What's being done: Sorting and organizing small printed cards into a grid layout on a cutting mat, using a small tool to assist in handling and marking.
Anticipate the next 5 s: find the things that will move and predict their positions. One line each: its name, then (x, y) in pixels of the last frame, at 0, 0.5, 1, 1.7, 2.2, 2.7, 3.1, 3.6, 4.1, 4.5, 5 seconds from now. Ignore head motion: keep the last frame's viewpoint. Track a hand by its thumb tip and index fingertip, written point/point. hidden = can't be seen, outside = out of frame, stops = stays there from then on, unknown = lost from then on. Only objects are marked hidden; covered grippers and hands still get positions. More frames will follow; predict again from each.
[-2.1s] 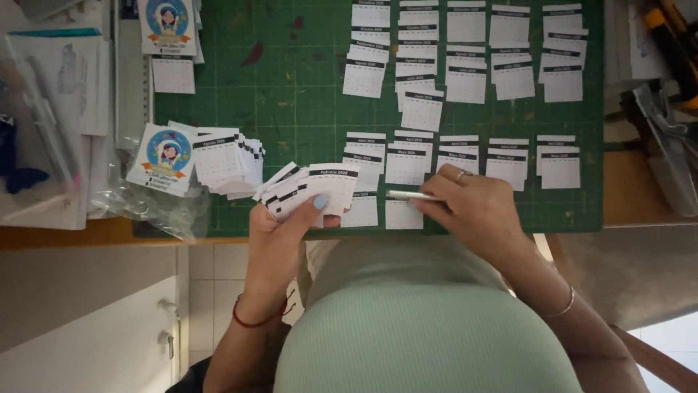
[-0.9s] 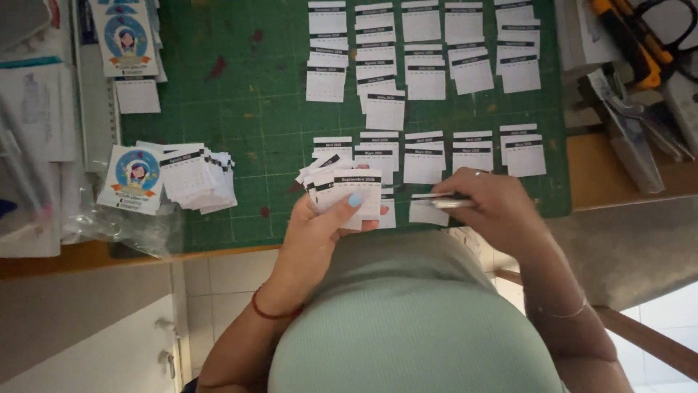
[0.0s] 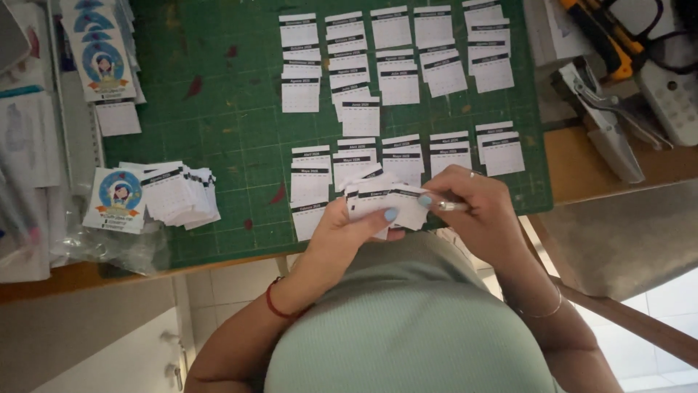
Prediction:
silver craft knife: (450, 206) (468, 213) (494, 194) outside outside outside (399, 7) (404, 4) (468, 19) outside outside
fanned stack of calendar cards: (376, 199) (383, 203) (381, 204) (418, 157) (416, 145) (413, 145) (416, 144) (414, 140) (383, 67) (409, 69) (458, 143)
September calendar card: (409, 206) (421, 209) (441, 193) (416, 28) (414, 22) (404, 35) (393, 41) (393, 42) hidden hidden hidden
small calendar card: hidden hidden hidden hidden hidden hidden hidden hidden (414, 79) (460, 17) (452, 8)
left hand: (398, 210)/(403, 193) (402, 215)/(411, 196) (394, 213)/(408, 208) (403, 166)/(417, 170) (400, 152)/(416, 149) (396, 151)/(416, 146) (397, 149)/(417, 146) (396, 147)/(415, 148) (400, 89)/(401, 66) (418, 94)/(429, 72) (437, 143)/(448, 146)
right hand: (425, 194)/(418, 195) (439, 195)/(432, 197) (465, 180)/(454, 174) (444, 13)/(439, 5) (438, 11)/(433, 4) (427, 19)/(415, 20) (404, 24)/(399, 25) (403, 20)/(403, 7) (445, 36)/(444, 50) outside outside

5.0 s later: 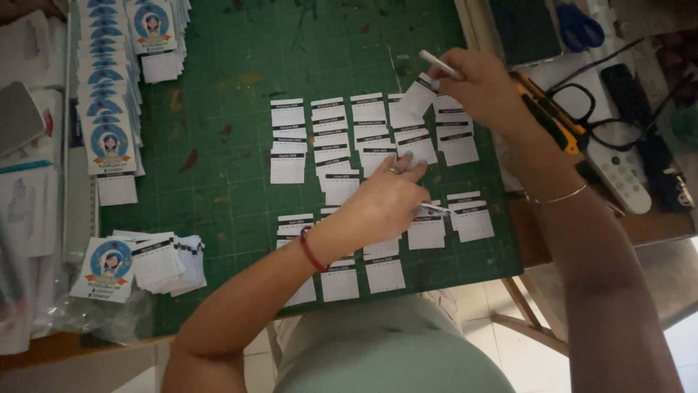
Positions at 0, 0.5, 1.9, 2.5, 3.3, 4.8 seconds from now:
silver craft knife: (440, 64) (439, 68) (419, 91) (465, 114) (466, 166) (292, 285)
fanned stack of calendar cards: (432, 209) (430, 206) (430, 208) (409, 136) (411, 175) (167, 315)
small calendar card: (420, 95) (419, 96) (410, 113) hidden hidden hidden
January calendar card: hidden hidden hidden (421, 140) (434, 181) (300, 298)
left hand: (412, 209)/(423, 210) (408, 203)/(420, 204) (412, 207)/(425, 204) (432, 152)/(434, 141) (433, 184)/(437, 183) (168, 307)/(191, 290)
right hand: (439, 84)/(432, 80) (439, 87)/(431, 81) (423, 105)/(421, 92) (451, 124)/(455, 129) (451, 171)/(454, 163) (293, 293)/(301, 274)

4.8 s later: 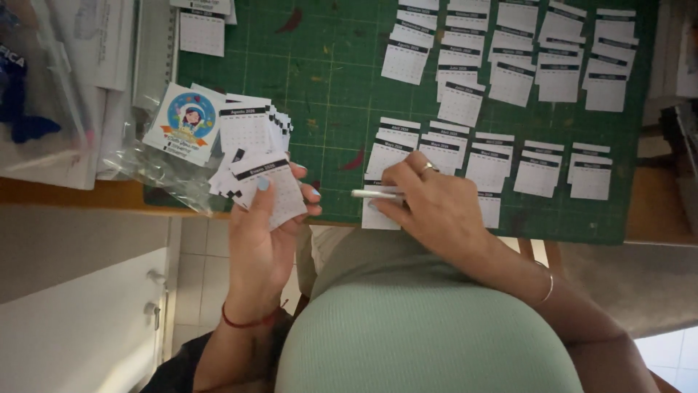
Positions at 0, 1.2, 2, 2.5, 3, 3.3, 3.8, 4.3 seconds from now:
silver craft knife: (378, 194) (448, 193) (435, 201) (474, 207) (502, 214) (484, 209) (526, 222) (504, 224)
fanned stack of calendar cards: (260, 188) (382, 193) (329, 180) (414, 187) (408, 186) (415, 183) (427, 186) (437, 198)
January calendar card: (273, 193) (422, 200) (422, 217) stops
January calendar card: hidden hidden (342, 189) (439, 195) (491, 222) (473, 218) (481, 215) hidden
November calendar card: hidden hidden hidden hidden (418, 198) (423, 195) (437, 197) (463, 208)
left hand: (263, 179)/(286, 168) (410, 203)/(416, 179) (352, 189)/(353, 166) (435, 199)/(438, 183) (429, 194)/(443, 176) (431, 194)/(448, 178) (452, 199)/(458, 181) (462, 220)/(469, 195)
right hand: (378, 202)/(390, 185) (441, 189)/(433, 190) (440, 208)/(452, 202) (456, 203)/(461, 187) (502, 221)/(496, 200) (480, 213)/(486, 204) (513, 210)/(510, 193) (491, 207)/(492, 212)

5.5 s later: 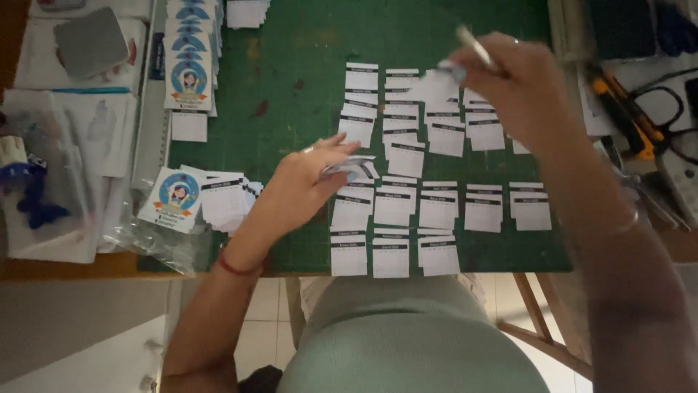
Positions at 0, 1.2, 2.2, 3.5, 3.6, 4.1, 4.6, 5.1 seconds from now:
silver craft knife: (476, 48) (415, 22) (388, 29) (362, 46) (373, 38) (398, 53) (390, 66) (379, 13)
fanned stack of calendar cards: (351, 168) (337, 142) (355, 142) (360, 143) (357, 140) (335, 98) (347, 98) (334, 60)
November calendar card: (434, 87) (393, 49) (374, 57) (359, 72) stops
December calendar card: hidden hidden hidden hidden hidden (352, 101) (363, 101) (362, 52)
left hand: (346, 176)/(361, 161) (329, 148)/(343, 123) (348, 149)/(357, 142) (349, 149)/(357, 146) (350, 146)/(357, 144) (357, 106)/(359, 103) (371, 103)/(372, 99) (359, 68)/(370, 58)
right hand: (462, 73)/(453, 67) (419, 40)/(413, 41) (398, 47)/(395, 48) (369, 61)/(369, 46) (372, 51)/(378, 39) (393, 69)/(393, 89) (396, 82)/(391, 84) (378, 29)/(401, 38)

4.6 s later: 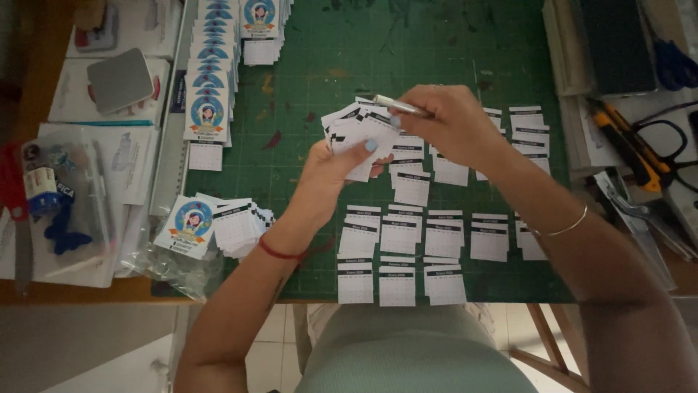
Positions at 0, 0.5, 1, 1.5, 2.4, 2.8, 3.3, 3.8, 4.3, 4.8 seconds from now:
silver craft knife: (399, 106) (388, 60) (387, 68) (343, 132) (321, 136) (298, 169) (237, 192) (264, 195) (365, 203) (389, 215)
fanned stack of calendar cards: (358, 135) (347, 105) (340, 117) (254, 198) (238, 219) (125, 258) (128, 277) (206, 243) (308, 233) (314, 247)
December calendar card: (373, 140) (372, 98) (377, 107) (328, 167) (303, 168) (293, 196) (239, 223) (241, 219) stops
left hand: (381, 141)/(382, 136) (370, 114)/(380, 102) (366, 128)/(371, 105) (279, 197)/(281, 187) (248, 216)/(254, 190) (125, 259)/(142, 218) (143, 266)/(145, 248) (233, 239)/(230, 231) (336, 234)/(345, 243) (339, 251)/(351, 237)
right hand: (404, 121)/(399, 123) (387, 74)/(409, 82) (393, 89)/(395, 84) (344, 157)/(344, 154) (323, 155)/(326, 154) (303, 186)/(303, 184) (245, 210)/(246, 199) (256, 216)/(252, 196) (370, 207)/(362, 198) (389, 228)/(380, 226)

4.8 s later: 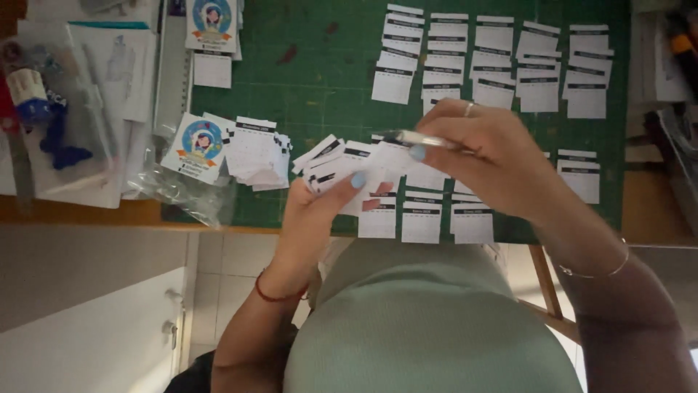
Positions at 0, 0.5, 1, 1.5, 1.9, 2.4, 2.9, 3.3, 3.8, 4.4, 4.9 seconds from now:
silver craft knife: (423, 140) (399, 139) (440, 108) (429, 140) (431, 141) (436, 119) (431, 123) (416, 138) (406, 148) (391, 153) (407, 167)
fanned stack of calendar cards: (336, 172) (347, 176) (341, 249) (344, 266) (347, 266) (352, 255) (353, 254) (356, 253) (359, 249) (361, 251) (367, 241)
small calendar card: hidden (378, 163) (407, 126) (401, 154) (411, 161) (411, 135) (407, 143) (397, 158) (388, 168) (381, 178) (380, 183)
left hand: (365, 176)/(377, 165) (366, 181)/(383, 164) (343, 255)/(366, 250) (331, 256)/(360, 260) (335, 257)/(360, 258) (338, 241)/(362, 250) (343, 242)/(365, 247) (344, 241)/(365, 247) (334, 243)/(367, 243) (350, 243)/(367, 245) (345, 232)/(372, 234)
right hand: (422, 155)/(411, 153) (399, 150)/(397, 146) (432, 122)/(427, 119) (433, 150)/(422, 140) (431, 153)/(424, 147) (443, 130)/(435, 120) (436, 135)/(429, 125) (420, 149)/(413, 139) (414, 158)/(404, 147) (389, 169)/(390, 146) (434, 179)/(423, 168)

